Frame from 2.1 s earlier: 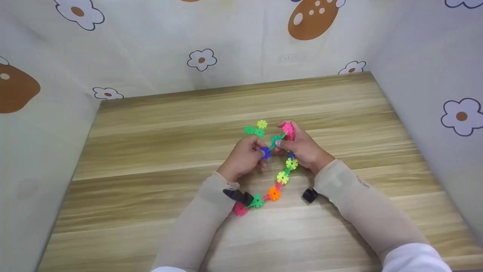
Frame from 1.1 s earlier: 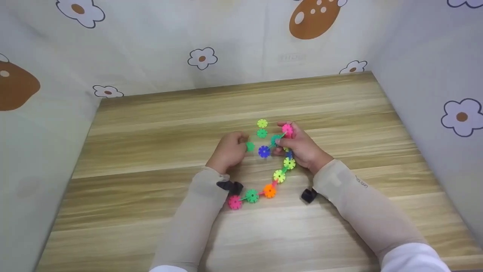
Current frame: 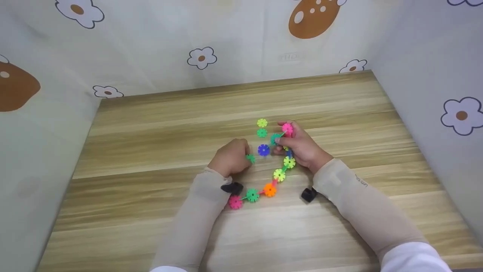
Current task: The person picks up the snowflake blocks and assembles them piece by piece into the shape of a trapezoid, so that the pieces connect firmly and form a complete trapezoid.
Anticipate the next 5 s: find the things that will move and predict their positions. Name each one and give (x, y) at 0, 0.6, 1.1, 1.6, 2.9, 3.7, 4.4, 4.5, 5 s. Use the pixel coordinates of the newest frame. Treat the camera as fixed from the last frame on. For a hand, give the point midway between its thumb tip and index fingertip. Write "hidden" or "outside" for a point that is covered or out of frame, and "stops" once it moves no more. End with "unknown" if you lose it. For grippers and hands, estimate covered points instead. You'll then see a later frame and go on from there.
green snowflake block: (251, 159) (259, 153) (258, 153) (259, 152) (256, 144) (256, 143) (264, 150) stops
green snowflake block: (262, 133) (262, 133) (262, 133) (262, 133) (262, 133) (262, 133) (263, 133) (262, 132) (254, 152)
left hand: (245, 162) (253, 159) (254, 159) (265, 153) (267, 145) (266, 144) (256, 147) (257, 148) (249, 147)

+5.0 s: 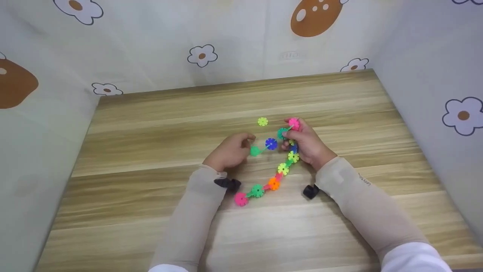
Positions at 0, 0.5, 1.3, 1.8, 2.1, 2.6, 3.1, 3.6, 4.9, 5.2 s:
left hand: (249, 146) (249, 161) (248, 144) (249, 142) (250, 144) (249, 145) (249, 145) (252, 143) (258, 142) (253, 133)

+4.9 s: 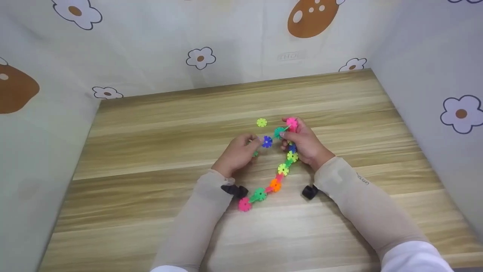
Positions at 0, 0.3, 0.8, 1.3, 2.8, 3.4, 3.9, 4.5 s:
yellow snowflake block: (261, 122) (261, 122) (263, 122) (248, 148) (248, 153) (248, 150) (245, 147) (248, 152)
left hand: (257, 143) (252, 134) (260, 132) (245, 146) (244, 160) (244, 156) (246, 146) (248, 150)

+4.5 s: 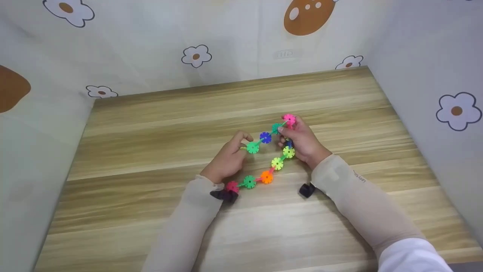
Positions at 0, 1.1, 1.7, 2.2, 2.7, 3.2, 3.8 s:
green snowflake block: (259, 143) (256, 142) (253, 141) (253, 143) (257, 137) (264, 125) (259, 130)
green snowflake block: (253, 147) (250, 147) (245, 144) (246, 147) (250, 141) (256, 127) (250, 133)
yellow snowflake block: (245, 150) (243, 150) (239, 147) (240, 149) (244, 145) (246, 128) (241, 137)
left hand: (245, 149) (253, 150) (250, 147) (248, 149) (243, 144) (227, 154) (233, 143)
right hand: (276, 124) (275, 126) (273, 127) (273, 129) (277, 124) (286, 119) (280, 122)

